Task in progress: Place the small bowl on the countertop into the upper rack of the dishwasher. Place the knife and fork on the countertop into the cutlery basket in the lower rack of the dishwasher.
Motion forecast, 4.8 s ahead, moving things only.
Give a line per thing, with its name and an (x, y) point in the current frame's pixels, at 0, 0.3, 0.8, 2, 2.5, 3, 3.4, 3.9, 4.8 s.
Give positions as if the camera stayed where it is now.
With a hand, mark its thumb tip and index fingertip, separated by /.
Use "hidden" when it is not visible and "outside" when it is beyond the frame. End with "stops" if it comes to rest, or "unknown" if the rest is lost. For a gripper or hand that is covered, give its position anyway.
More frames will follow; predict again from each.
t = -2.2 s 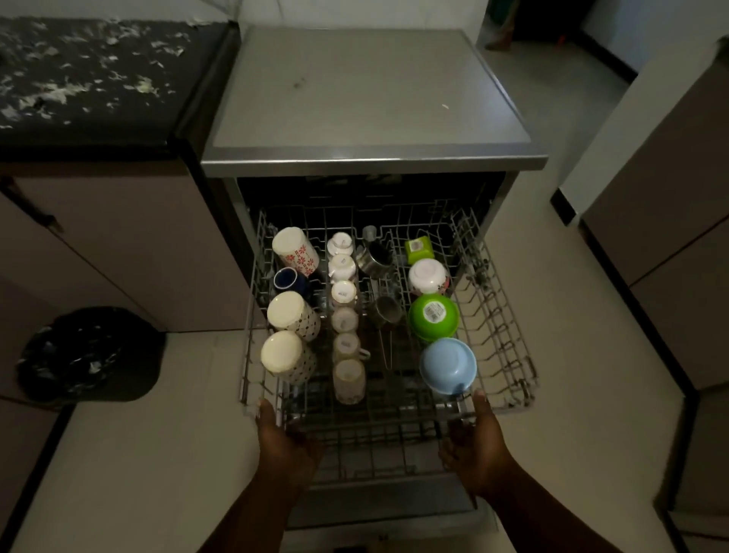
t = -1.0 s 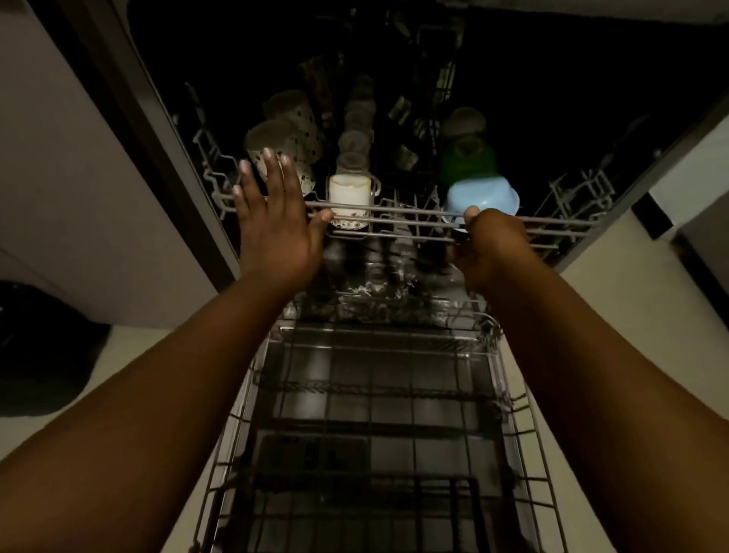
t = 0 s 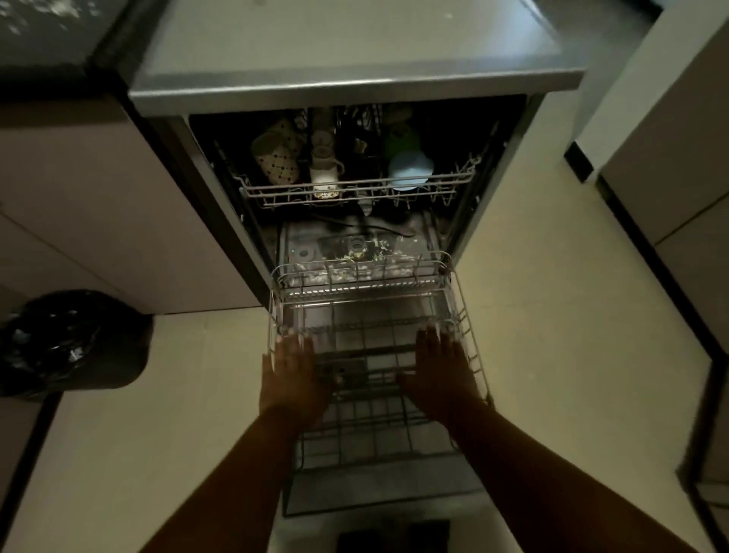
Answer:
left hand: (338, 373)/(305, 331) (347, 508)/(300, 428) unknown
right hand: (396, 366)/(423, 322) (387, 497)/(429, 418) outside unknown

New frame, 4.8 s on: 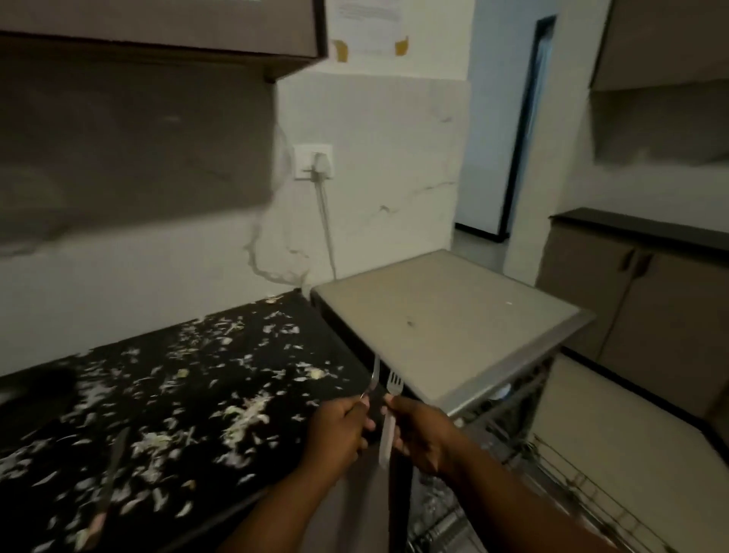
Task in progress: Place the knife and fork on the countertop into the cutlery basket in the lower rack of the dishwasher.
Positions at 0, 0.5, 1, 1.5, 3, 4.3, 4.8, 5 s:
pink-handled fork: (368, 393) (577, 499) (572, 503) outside outside outside outside outside
metal fork: (390, 418) outside outside outside outside outside outside outside
left hand: (363, 399)/(376, 414) (595, 479)/(598, 493) (581, 496)/(579, 503) outside outside outside outside outside
right hand: (385, 400)/(377, 405) (667, 533)/(670, 530) outside outside outside outside outside outside

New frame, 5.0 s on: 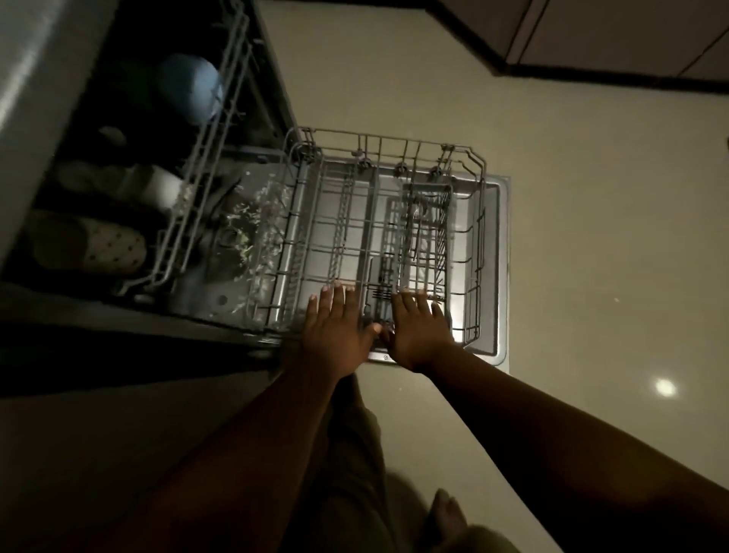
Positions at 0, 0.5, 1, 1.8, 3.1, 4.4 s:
left hand: (379, 317)/(346, 282) outside/(125, 473) unknown
right hand: (378, 322)/(397, 288) outside/(244, 424) unknown

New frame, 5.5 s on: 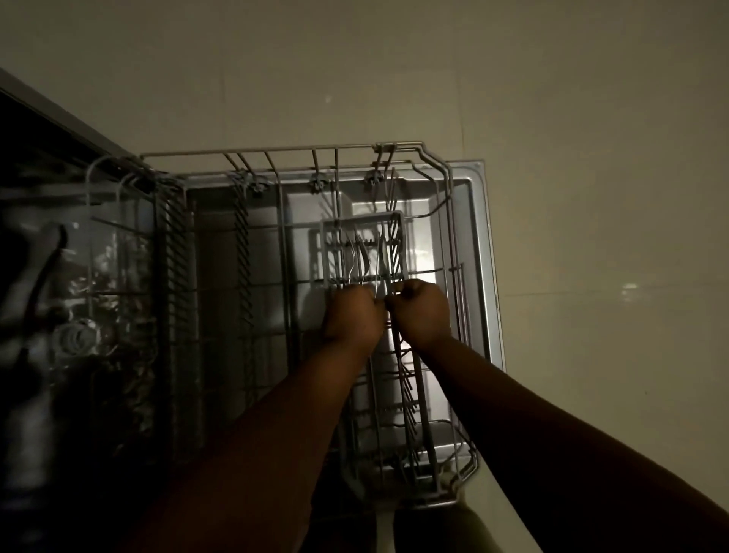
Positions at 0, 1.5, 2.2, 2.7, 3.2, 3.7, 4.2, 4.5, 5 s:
left hand: (377, 298)/(375, 309) (375, 304)/(372, 328) unknown
right hand: (389, 298)/(388, 303) (401, 294)/(394, 288) unknown

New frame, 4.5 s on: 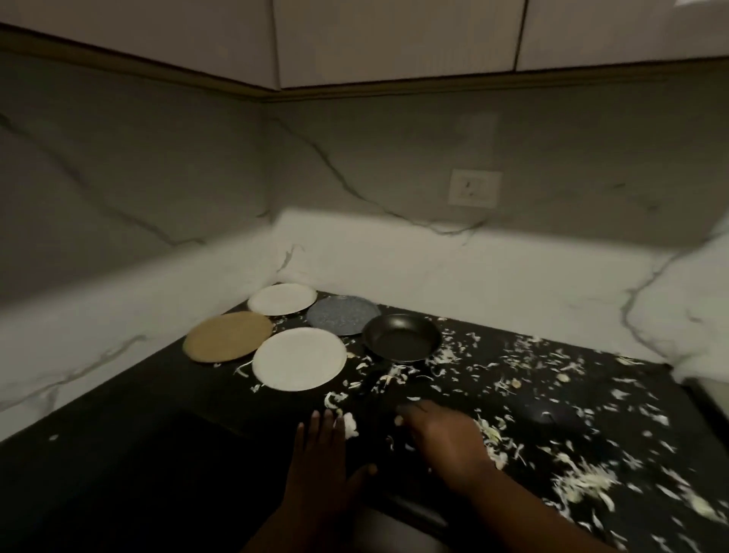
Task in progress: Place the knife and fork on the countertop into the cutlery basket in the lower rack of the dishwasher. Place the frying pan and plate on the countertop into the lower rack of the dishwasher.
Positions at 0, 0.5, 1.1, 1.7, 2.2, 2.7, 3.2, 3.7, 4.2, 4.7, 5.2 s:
pink-handled table knife: (443, 463) (677, 515) hidden hidden hidden hidden hidden hidden hidden hidden hidden
left hand: (375, 457)/(336, 427) (704, 529)/(717, 540) unknown
right hand: (403, 420)/(395, 416) outside unknown

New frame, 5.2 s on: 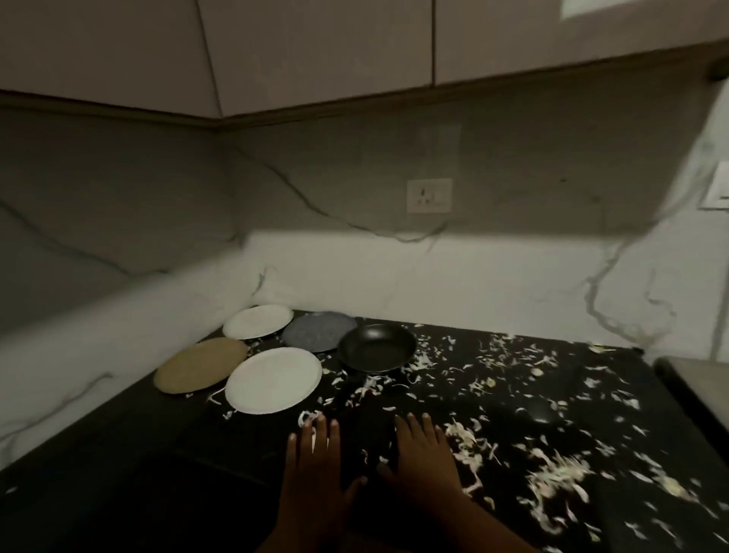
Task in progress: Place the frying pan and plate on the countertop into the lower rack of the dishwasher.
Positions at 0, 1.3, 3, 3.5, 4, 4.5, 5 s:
small teal and black frying pan: (377, 348) (435, 315) hidden hidden hidden hidden hidden
left hand: (367, 491)/(334, 446) (384, 401)/(363, 376) unknown
right hand: (376, 459)/(397, 409) (430, 387)/(453, 369) unknown

